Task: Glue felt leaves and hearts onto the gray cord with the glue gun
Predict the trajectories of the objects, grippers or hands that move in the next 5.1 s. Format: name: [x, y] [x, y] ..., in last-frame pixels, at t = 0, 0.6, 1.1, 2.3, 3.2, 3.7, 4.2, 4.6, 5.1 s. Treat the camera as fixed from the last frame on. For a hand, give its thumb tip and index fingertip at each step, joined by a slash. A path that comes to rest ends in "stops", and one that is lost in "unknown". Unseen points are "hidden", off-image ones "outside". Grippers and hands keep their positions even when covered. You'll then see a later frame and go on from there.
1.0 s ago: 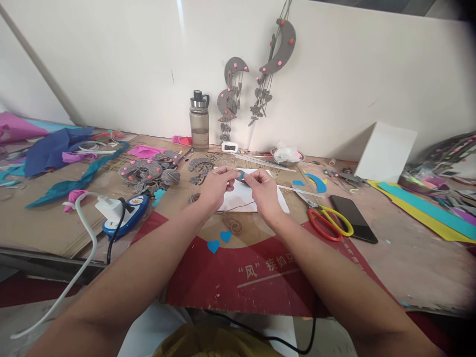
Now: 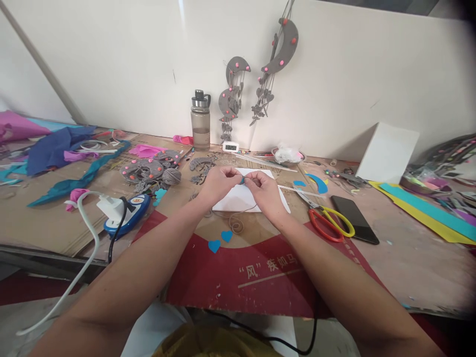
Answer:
blue hot glue gun: hidden hidden hidden [258, 186] [258, 186] [258, 185] [258, 176] [258, 164] [254, 166]
small blue felt heart: [243, 179] [248, 182] [241, 179] [196, 151] [199, 150] [226, 157] [227, 161] stops
gray cord: [241, 211] [244, 212] [241, 213] [209, 188] [210, 199] [217, 201] [220, 202] stops
left hand: [240, 179]/[240, 181] [246, 182]/[248, 181] [236, 180]/[238, 182] [201, 156]/[197, 160] [200, 149]/[197, 154] [225, 158]/[223, 160] [227, 162]/[224, 164] [228, 165]/[223, 166] [231, 166]/[226, 166]
right hand: [246, 180]/[245, 181] [252, 178]/[250, 182] [247, 181]/[245, 184] [241, 233]/[220, 238] [239, 199]/[240, 207] [260, 194]/[268, 192] unknown

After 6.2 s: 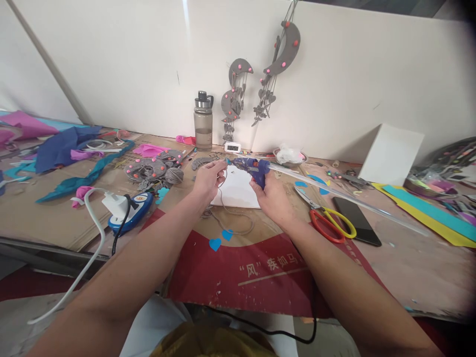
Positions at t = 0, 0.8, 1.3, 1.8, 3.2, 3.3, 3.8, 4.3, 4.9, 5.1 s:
blue hot glue gun: [254, 167] [254, 166] [254, 167] [258, 180] hidden hidden [251, 185] stops
small blue felt heart: [228, 162] [230, 162] [227, 161] [228, 162] [250, 174] [247, 174] [249, 173] [249, 176] stops
gray cord: [222, 202] [222, 203] [222, 202] [222, 203] [237, 197] [235, 198] [241, 215] [249, 212] stops
left hand: [230, 164]/[225, 165] [231, 165]/[227, 165] [228, 162]/[223, 163] [230, 167]/[226, 168] [247, 176]/[247, 177] [246, 176]/[246, 177] [245, 173]/[245, 175] [247, 175]/[244, 178] [249, 179]/[245, 180] [249, 181]/[249, 179]
right hand: [254, 182]/[255, 171] [253, 182]/[255, 171] [253, 182]/[255, 171] [260, 187]/[264, 191] [253, 176]/[254, 175] [249, 178]/[252, 175] [255, 177]/[255, 180] stops

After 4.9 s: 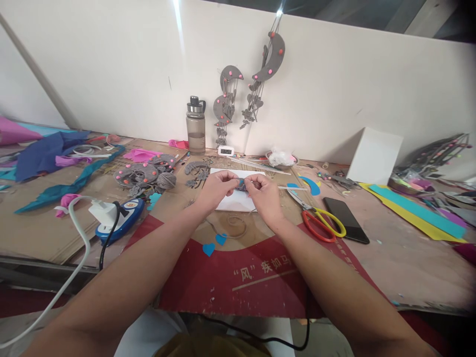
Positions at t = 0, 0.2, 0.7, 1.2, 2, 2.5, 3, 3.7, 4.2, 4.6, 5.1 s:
gray cord: [242, 218] [243, 218] [239, 218] [235, 220] [231, 176] [233, 171] [234, 173] [238, 220] stops
left hand: [241, 182]/[238, 184] [241, 184]/[242, 183] [238, 185]/[238, 187] [239, 185]/[239, 189] [217, 168]/[215, 176] [212, 168]/[215, 169] unknown

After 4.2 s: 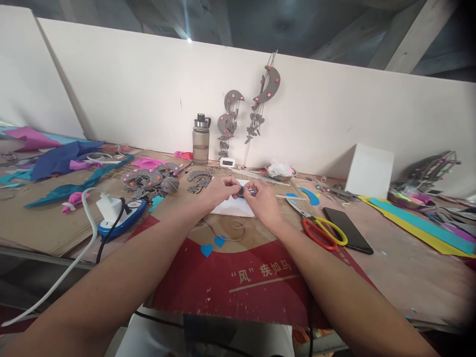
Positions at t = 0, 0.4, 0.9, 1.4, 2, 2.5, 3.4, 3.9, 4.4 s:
small blue felt heart: [242, 190] [241, 190] [240, 190] [241, 189] [224, 172] [231, 175] [235, 178] [224, 170] [221, 168]
gray cord: [235, 222] [236, 222] [235, 222] [236, 221] [224, 191] [218, 202] [228, 204] [217, 202] [215, 206]
left hand: [238, 189]/[240, 191] [239, 189]/[240, 193] [238, 190]/[238, 193] [236, 190]/[237, 191] [224, 171]/[222, 175] [229, 174]/[228, 176] [235, 178]/[232, 182] [225, 169]/[220, 173] [222, 170]/[218, 172]
right hand: [248, 189]/[245, 192] [247, 190]/[245, 193] [246, 188]/[243, 192] [245, 188]/[244, 193] [229, 203]/[224, 207] [237, 188]/[239, 187] [237, 193]/[236, 202] [251, 202]/[260, 198] [253, 199]/[260, 195]

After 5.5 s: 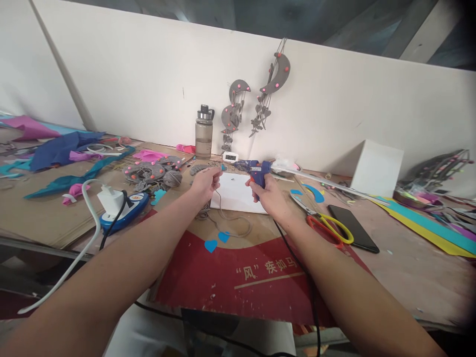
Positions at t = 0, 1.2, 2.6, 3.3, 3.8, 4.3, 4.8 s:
blue hot glue gun: [255, 170] [251, 172] [255, 190] [248, 189] [248, 189] hidden hidden
small blue felt heart: [223, 168] [229, 170] [238, 171] [247, 179] stops
gray cord: [220, 201] [221, 203] [227, 201] [241, 218] [251, 213] stops
left hand: [223, 169]/[219, 171] [230, 170]/[225, 172] [237, 174]/[234, 175] [248, 180]/[244, 179] [250, 181]/[246, 180] [252, 182]/[249, 181] [251, 178]/[247, 180]
right hand: [251, 183]/[251, 178] [250, 185]/[250, 177] [259, 191]/[265, 193] [250, 180]/[255, 180] [254, 181]/[254, 181] stops

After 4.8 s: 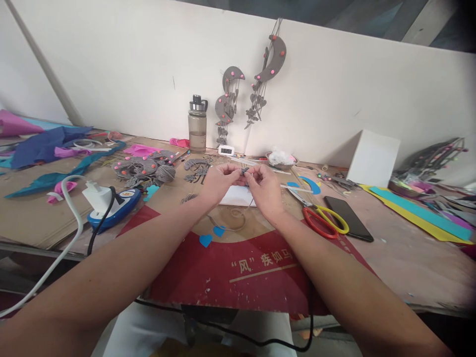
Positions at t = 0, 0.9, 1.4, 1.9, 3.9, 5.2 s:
blue hot glue gun: hidden hidden hidden hidden [260, 174] [247, 167]
small blue felt heart: [244, 172] [245, 174] [246, 175] [244, 177] [231, 176] [222, 165]
gray cord: [247, 208] [251, 204] [253, 204] [253, 205] [210, 204] [209, 196]
left hand: [246, 170]/[242, 173] [244, 173]/[242, 176] [245, 171]/[245, 174] [244, 174]/[243, 175] [233, 176]/[230, 179] [223, 163]/[219, 166]
right hand: [249, 174]/[248, 176] [249, 174]/[249, 172] [250, 173]/[250, 179] [248, 176]/[248, 181] [259, 185]/[263, 184] [245, 180]/[247, 169]

